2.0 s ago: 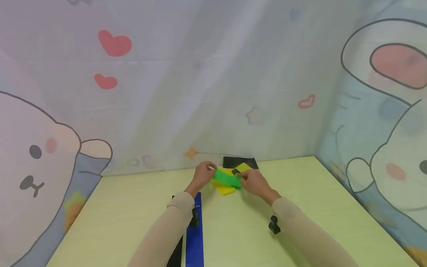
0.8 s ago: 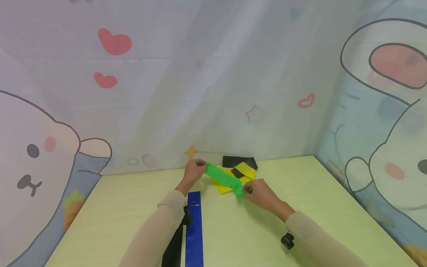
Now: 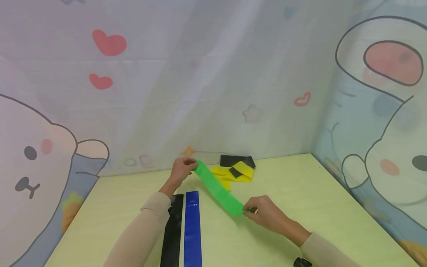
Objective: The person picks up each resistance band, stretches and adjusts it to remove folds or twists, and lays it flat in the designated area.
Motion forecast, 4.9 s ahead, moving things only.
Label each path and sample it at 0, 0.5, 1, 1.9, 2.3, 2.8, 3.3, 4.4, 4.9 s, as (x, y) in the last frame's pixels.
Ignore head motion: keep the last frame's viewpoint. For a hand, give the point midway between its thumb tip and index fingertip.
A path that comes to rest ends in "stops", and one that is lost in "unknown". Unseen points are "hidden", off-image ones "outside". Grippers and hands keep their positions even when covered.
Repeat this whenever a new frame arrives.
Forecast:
green resistance band: (218, 191) (216, 196) (216, 203) (216, 216) (213, 219) (212, 223) (212, 226) stops
left hand: (197, 161) (197, 161) (199, 164) (203, 173) (204, 175) (206, 180) (205, 184) stops
right hand: (240, 208) (238, 225) (235, 236) (229, 255) (223, 263) outside outside stops

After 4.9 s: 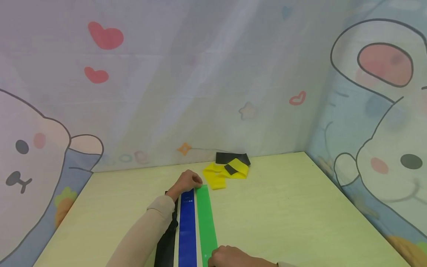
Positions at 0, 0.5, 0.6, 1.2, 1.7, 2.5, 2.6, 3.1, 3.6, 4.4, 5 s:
left hand: (201, 181) (201, 181) (201, 181) (201, 181) (201, 181) (200, 180) (200, 180) (199, 176) (201, 173) (212, 169) (221, 165)
right hand: outside outside outside outside outside (209, 266) (210, 262) (217, 230) (228, 200) (234, 178) (240, 168)

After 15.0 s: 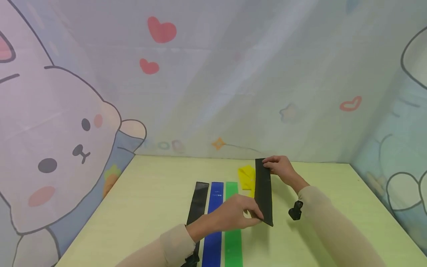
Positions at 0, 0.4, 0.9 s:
black resistance band: (264, 191) (260, 211) hidden
left hand: (257, 216) (258, 240) unknown
right hand: (259, 161) (252, 179) unknown

